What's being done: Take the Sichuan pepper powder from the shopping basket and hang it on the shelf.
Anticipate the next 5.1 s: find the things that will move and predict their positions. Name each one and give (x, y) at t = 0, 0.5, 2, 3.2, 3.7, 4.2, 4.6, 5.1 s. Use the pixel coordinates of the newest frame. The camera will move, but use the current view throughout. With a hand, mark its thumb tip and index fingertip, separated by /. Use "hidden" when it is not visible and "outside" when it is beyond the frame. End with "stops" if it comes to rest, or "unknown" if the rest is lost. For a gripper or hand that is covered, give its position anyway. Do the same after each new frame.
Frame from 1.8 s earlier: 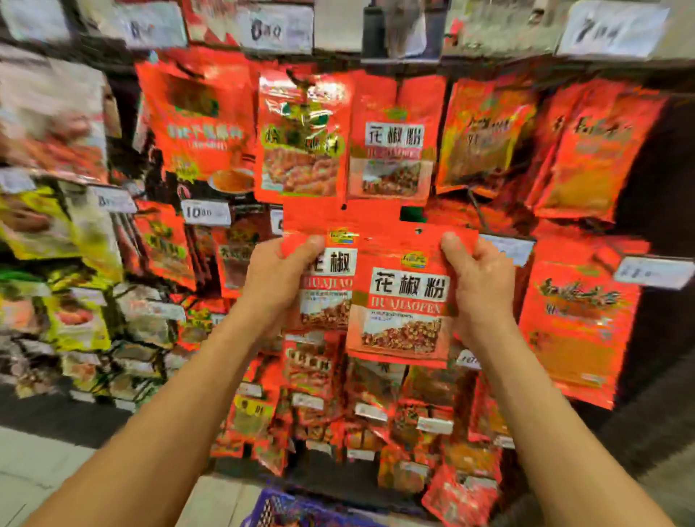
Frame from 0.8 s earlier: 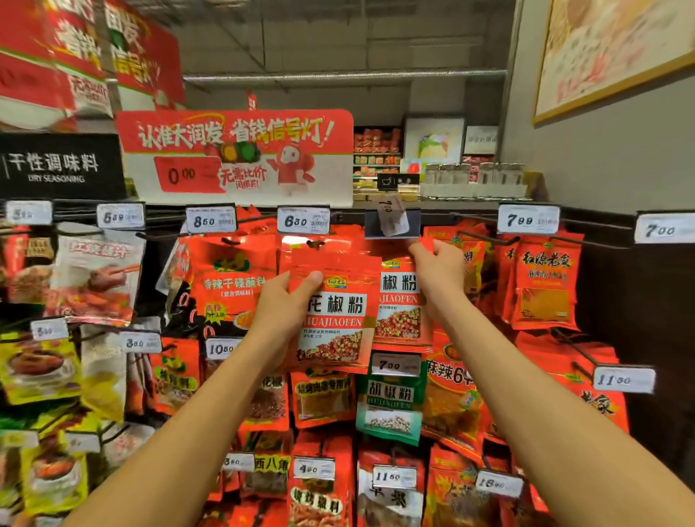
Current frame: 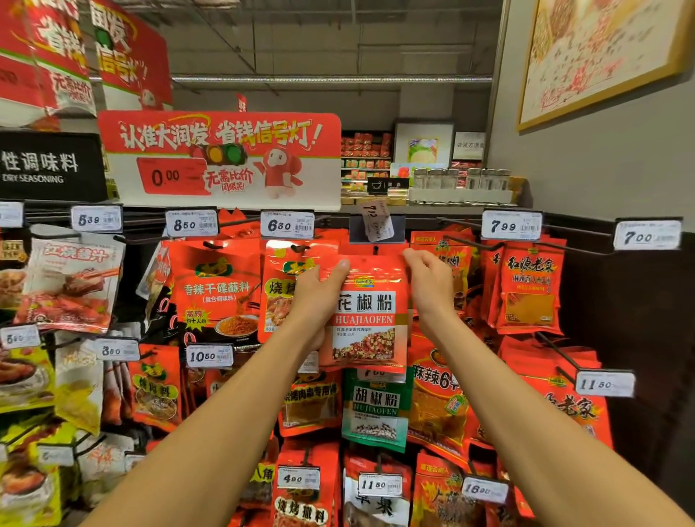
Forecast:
red Sichuan pepper powder packet: (365, 313) (377, 302) (374, 289) (384, 282) stops
left hand: (347, 260)/(347, 270) (361, 254)/(361, 261) (346, 249)/(345, 265) (290, 405)/(300, 408) outside outside outside outside
right hand: (408, 248)/(400, 262) (407, 252)/(408, 272) (400, 249)/(402, 271) (397, 410)/(392, 420) outside outside outside outside

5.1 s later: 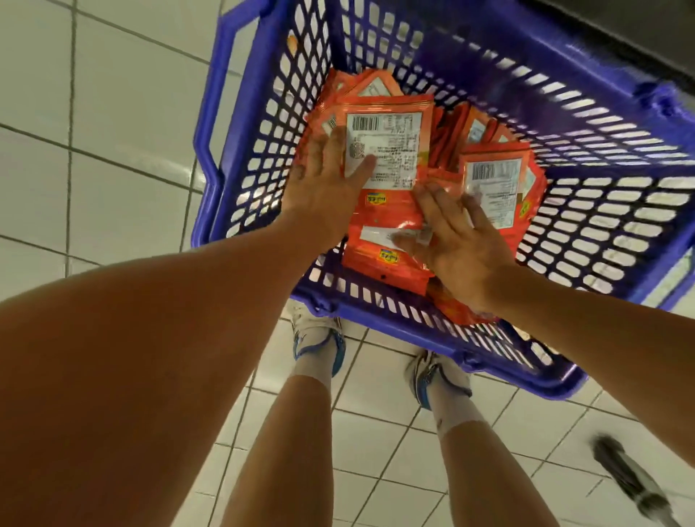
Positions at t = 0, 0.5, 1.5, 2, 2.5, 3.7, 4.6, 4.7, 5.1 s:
red Sichuan pepper powder packet: (395, 237) (432, 217) hidden hidden hidden hidden hidden hidden hidden
red Sichuan pepper powder packet: (382, 159) (367, 155) hidden hidden hidden hidden hidden hidden hidden
left hand: (340, 208)/(370, 145) (326, 227)/(352, 140) unknown
right hand: (441, 260)/(396, 225) (431, 247)/(418, 231) unknown

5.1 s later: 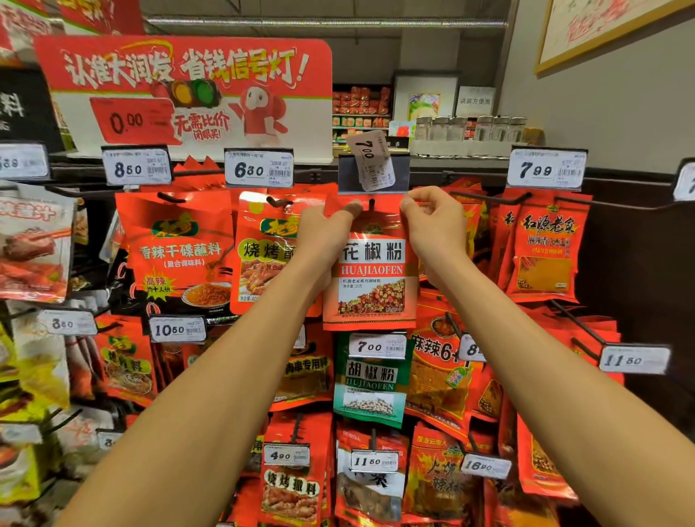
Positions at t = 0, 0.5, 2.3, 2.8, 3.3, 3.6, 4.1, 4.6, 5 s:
left hand: (359, 201)/(355, 213) (336, 207)/(335, 234) outside unknown
right hand: (404, 197)/(400, 198) (404, 203)/(401, 227) outside unknown

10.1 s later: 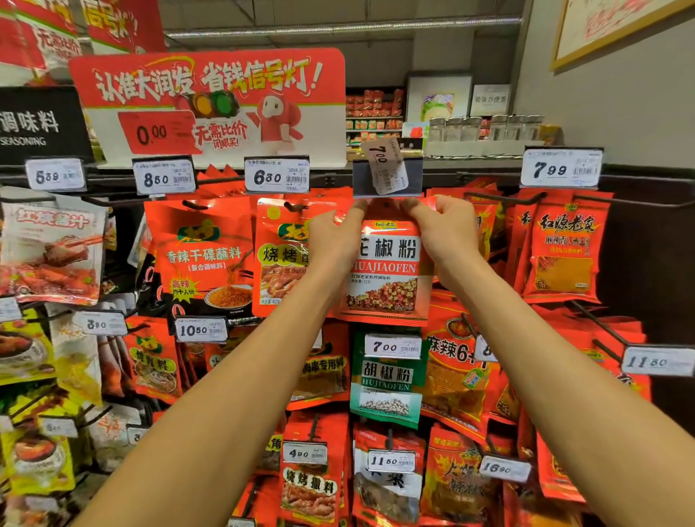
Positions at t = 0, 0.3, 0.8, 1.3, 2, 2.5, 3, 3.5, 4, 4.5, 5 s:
red Sichuan pepper powder packet: (384, 260) (384, 258) (382, 251) (383, 242) stops
left hand: (362, 201)/(364, 220) (363, 205)/(363, 230) (361, 201)/(352, 224) (330, 273)/(340, 283) outside outside outside outside outside outside outside
right hand: (403, 197)/(408, 222) (403, 202)/(412, 232) (403, 202)/(409, 226) (432, 278)/(425, 290) outside outside outside outside outside outside outside

